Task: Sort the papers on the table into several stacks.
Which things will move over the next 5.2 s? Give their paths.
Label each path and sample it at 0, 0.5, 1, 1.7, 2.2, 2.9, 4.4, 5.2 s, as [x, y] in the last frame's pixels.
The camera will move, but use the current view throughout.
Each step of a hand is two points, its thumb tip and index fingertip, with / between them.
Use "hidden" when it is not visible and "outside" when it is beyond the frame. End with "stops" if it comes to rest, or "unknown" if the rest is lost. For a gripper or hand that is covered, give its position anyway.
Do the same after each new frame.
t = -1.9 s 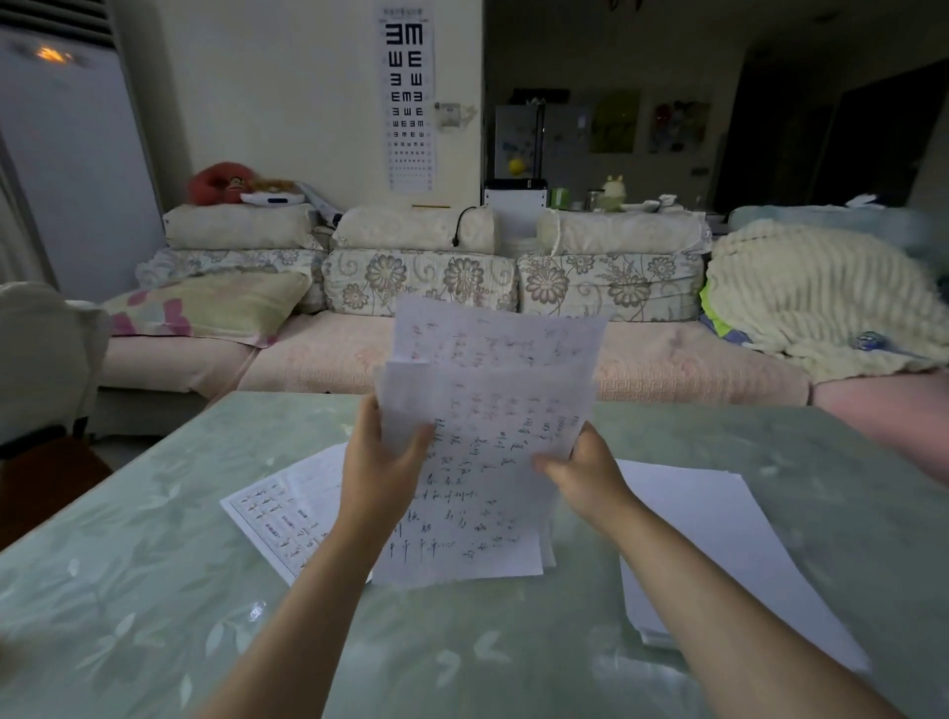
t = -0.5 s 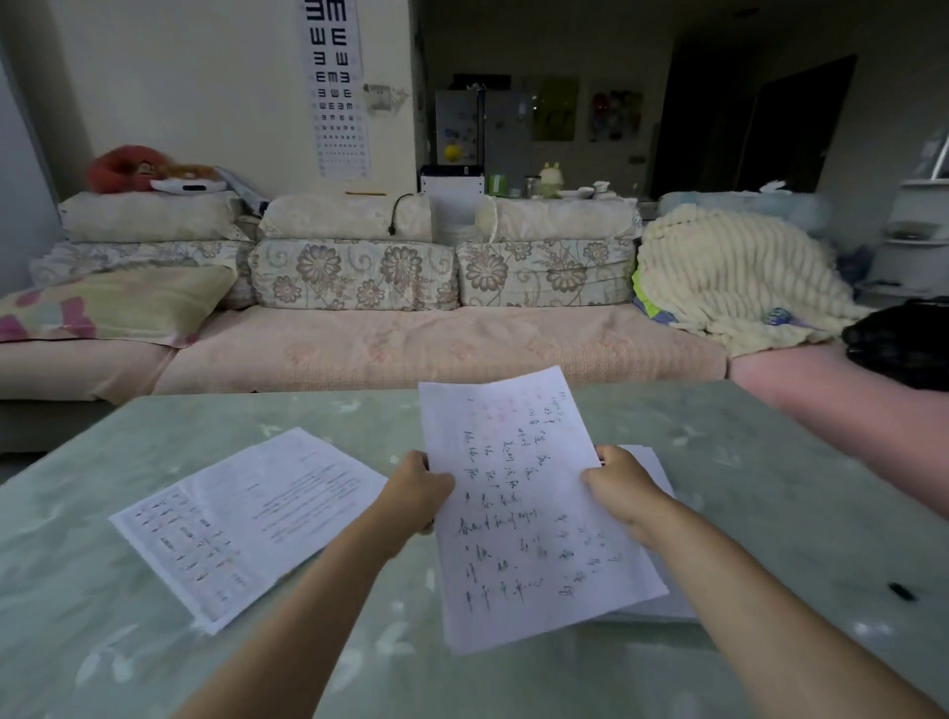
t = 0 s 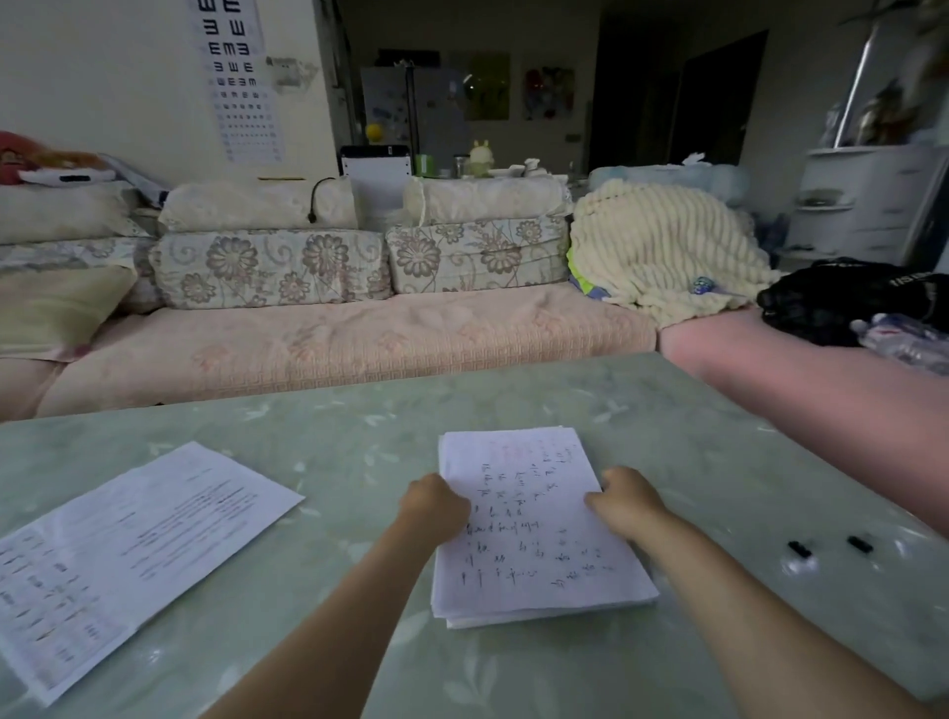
handwritten paper sheets: [531, 519] [509, 500] [509, 500] [509, 500] [509, 500] [509, 500] hidden hidden
printed paper sheets: [130, 549] [130, 549] [203, 536] [219, 510] [245, 529] [275, 457] [524, 524] hidden
thick stack of white papers: [534, 614] [534, 614] hidden hidden hidden hidden [534, 540] [348, 551]
left hand: [454, 501]/[447, 500] [408, 477]/[386, 460] [89, 612]/[66, 566] [81, 586]/[50, 561] [30, 595]/[33, 598] [33, 555]/[62, 506] [476, 506]/[445, 489] [286, 546]/[261, 526]
right hand: [595, 496]/[604, 501] [513, 468]/[519, 487] [169, 568]/[204, 516] [144, 580]/[138, 548] [181, 601]/[98, 628] [236, 484]/[244, 450] [576, 498]/[586, 502] [406, 529]/[398, 525]

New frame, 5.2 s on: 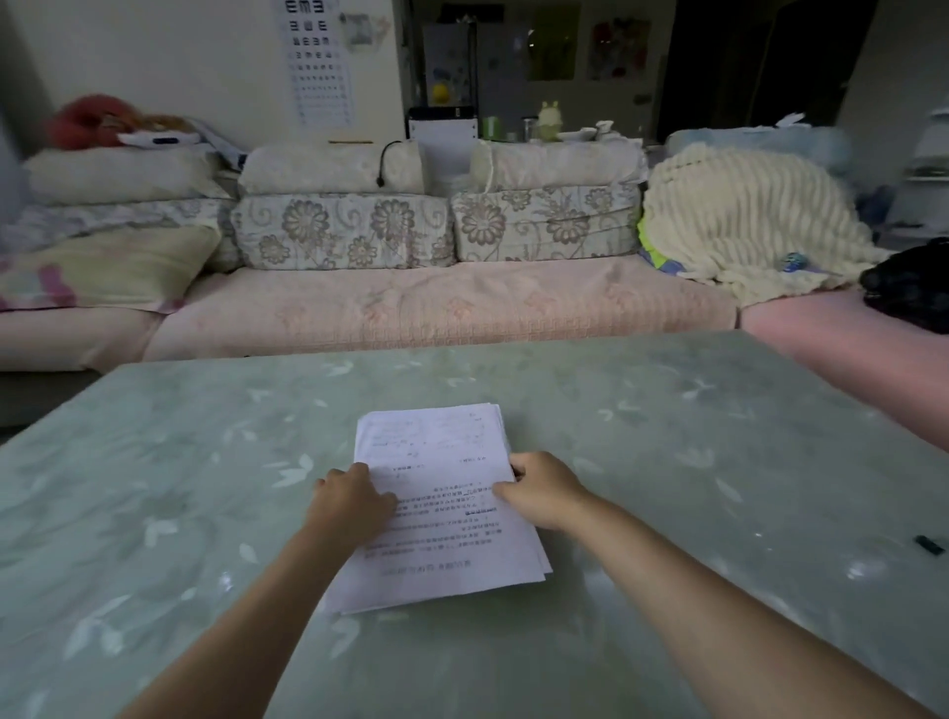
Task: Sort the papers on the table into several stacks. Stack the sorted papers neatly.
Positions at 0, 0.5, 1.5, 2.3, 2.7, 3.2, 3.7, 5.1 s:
black binder clip: [928, 546] [928, 546] [876, 527] [741, 495] [549, 438] [408, 464] [405, 449] [376, 435]
black binder clip: outside outside [877, 527] [802, 511] [589, 459] [467, 503] [457, 503] [450, 507]
left hand: [388, 491]/[361, 471] [458, 470]/[440, 446] [884, 534]/[864, 497] [733, 496]/[736, 490] [544, 436]/[546, 439] [400, 472]/[406, 472] [401, 450]/[408, 455] [375, 426]/[393, 422]
right hand: [501, 484]/[491, 481] [510, 469]/[512, 449] [893, 538]/[852, 511] [819, 523]/[796, 502] [585, 470]/[569, 457] [435, 452]/[426, 464] [425, 441]/[414, 451] [397, 437]/[387, 444]

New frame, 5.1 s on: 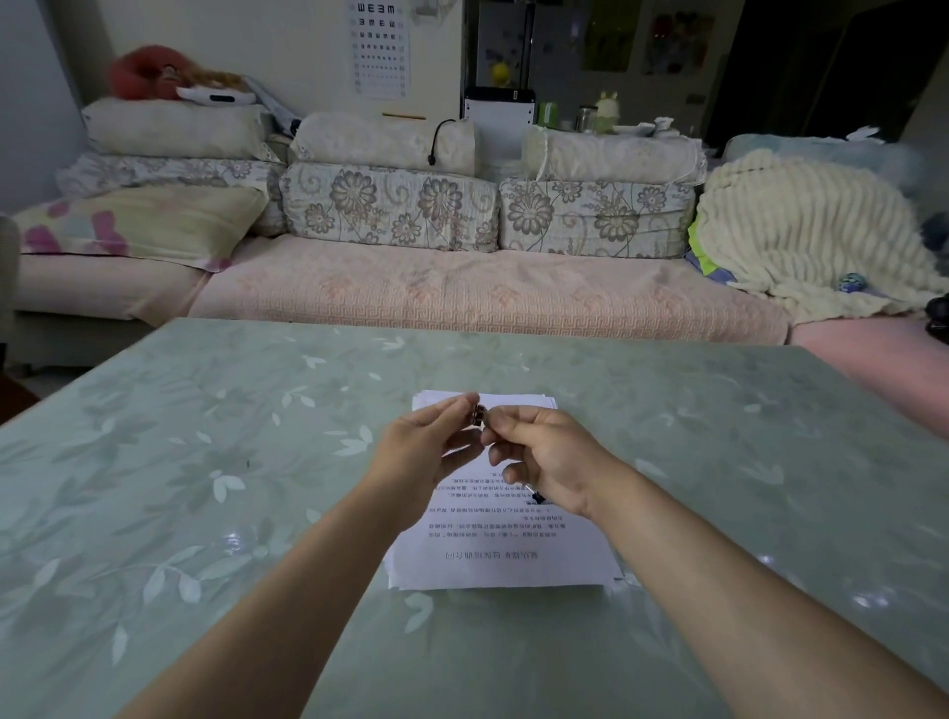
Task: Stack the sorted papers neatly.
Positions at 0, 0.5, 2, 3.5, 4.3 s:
black binder clip: [477, 415] [399, 444] [328, 467] stops
black binder clip: [538, 497] [535, 499] [470, 430] [456, 428] [378, 417]
left hand: [467, 406]/[483, 404] [417, 436]/[420, 431] [460, 435]/[472, 433] [431, 414]/[448, 415] [355, 414]/[368, 410]
right hand: [487, 420]/[477, 425] [487, 451]/[486, 451] [470, 424]/[466, 433] [478, 434]/[465, 445] [373, 423]/[390, 422]

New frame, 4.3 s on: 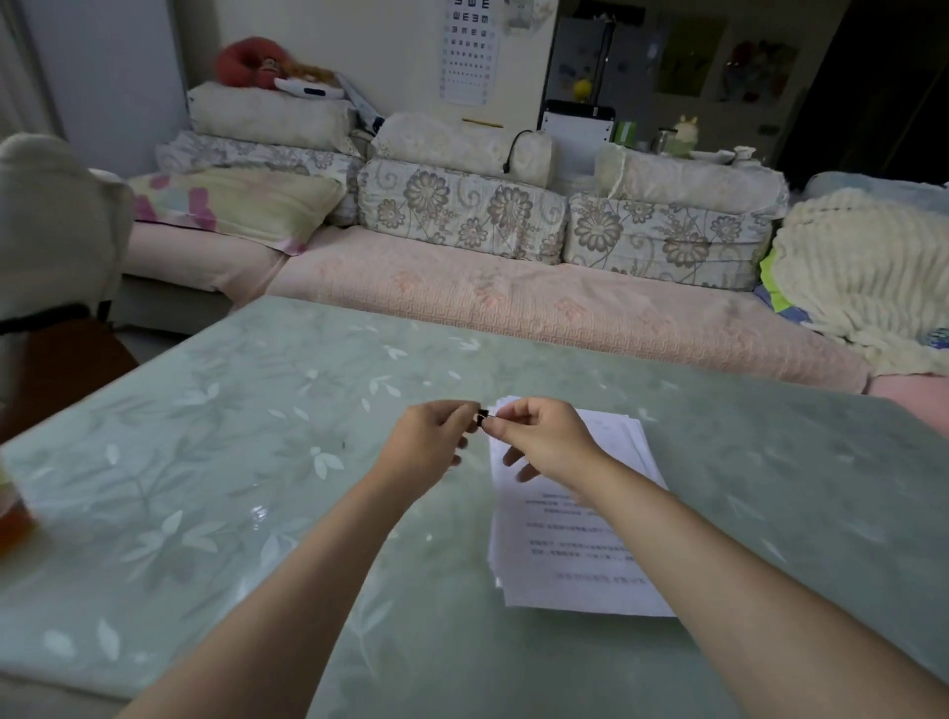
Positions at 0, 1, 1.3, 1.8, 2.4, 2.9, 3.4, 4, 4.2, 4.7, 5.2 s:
thick stack of white papers: [571, 514] [581, 506] [577, 507] [577, 500] [581, 499] [578, 506] [607, 420] [649, 422] [644, 423] [710, 445] [734, 435]
black binder clip: [482, 417] [434, 447] stops
left hand: [468, 412]/[477, 409] [546, 486]/[525, 438] [548, 485]/[526, 433] [537, 476]/[498, 434] [541, 487]/[508, 445] [539, 487]/[503, 435] [565, 402]/[543, 374] [595, 399]/[575, 370] [592, 394]/[582, 361] [703, 369]/[706, 345] [590, 383]/[578, 359]
right hand: [485, 422]/[497, 424] [576, 428]/[587, 406] [578, 422]/[583, 418] [652, 464]/[637, 462] [655, 461]/[652, 466] [643, 509]/[636, 496] [674, 449]/[677, 402] [695, 447]/[708, 404] [707, 434]/[730, 388] [797, 380]/[827, 359] [835, 424]/[847, 392]

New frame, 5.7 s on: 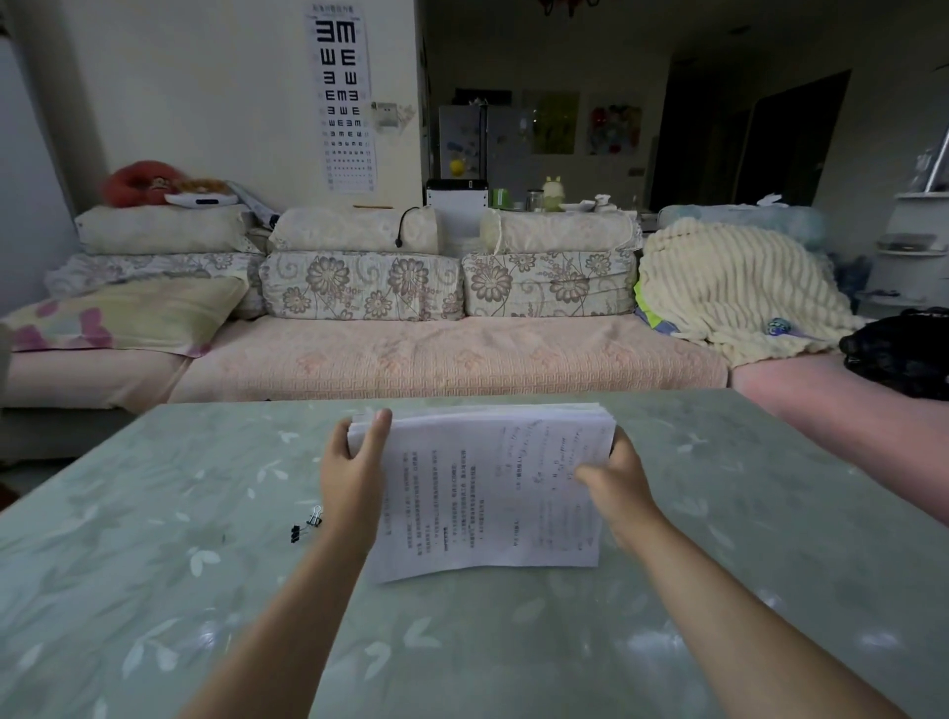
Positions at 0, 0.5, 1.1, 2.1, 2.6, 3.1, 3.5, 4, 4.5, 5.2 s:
thick stack of white papers: [486, 489] [485, 500] [495, 515] [488, 510] [455, 454] [450, 455] [466, 451] [467, 449] [459, 442] [468, 492]
left hand: [389, 411]/[383, 430] [376, 418]/[370, 410] [563, 440]/[541, 403] [522, 445]/[524, 424] [461, 391]/[453, 378] [393, 411]/[395, 391] [420, 451]/[411, 426] [413, 433]/[407, 410] [416, 412]/[399, 405] [378, 464]/[378, 447]
right hand: [576, 476]/[575, 438] [582, 479]/[569, 449] [573, 463]/[578, 434] [571, 463]/[569, 438] [521, 459]/[579, 420] [508, 449]/[507, 414] [517, 457]/[524, 417] [516, 458]/[516, 423] [523, 427]/[576, 385] [542, 447]/[540, 432]

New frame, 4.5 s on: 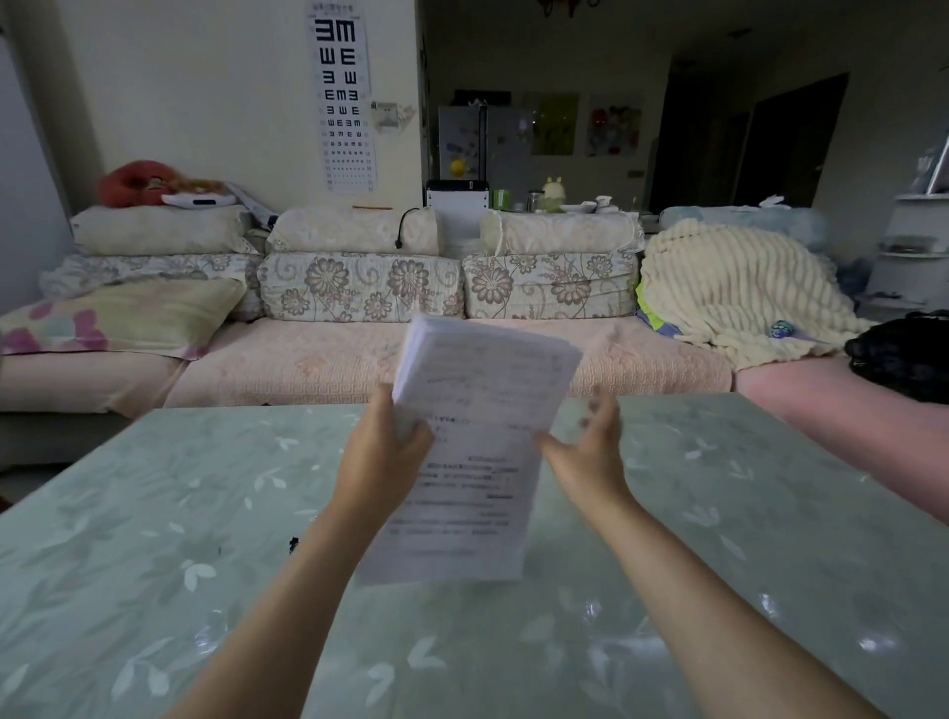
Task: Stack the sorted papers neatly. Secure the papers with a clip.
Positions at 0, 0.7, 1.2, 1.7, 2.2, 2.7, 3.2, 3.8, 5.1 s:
thick stack of white papers: [467, 452] [476, 504] [478, 489] [477, 493] [479, 496] [483, 496] [468, 495] stops
left hand: [421, 420]/[404, 414] [383, 476]/[382, 457] [394, 449]/[386, 441] [445, 384]/[448, 351] [494, 436]/[491, 427] [471, 439]/[458, 432] [427, 434]/[411, 432] [287, 552]/[311, 548] [451, 447]/[437, 438]
right hand: [532, 435]/[587, 391] [553, 457]/[551, 440] [561, 480]/[559, 456] [563, 478]/[555, 456] [582, 449]/[599, 403] [533, 439]/[528, 441] [492, 443]/[488, 438] [489, 447]/[484, 433] [485, 445]/[482, 433]

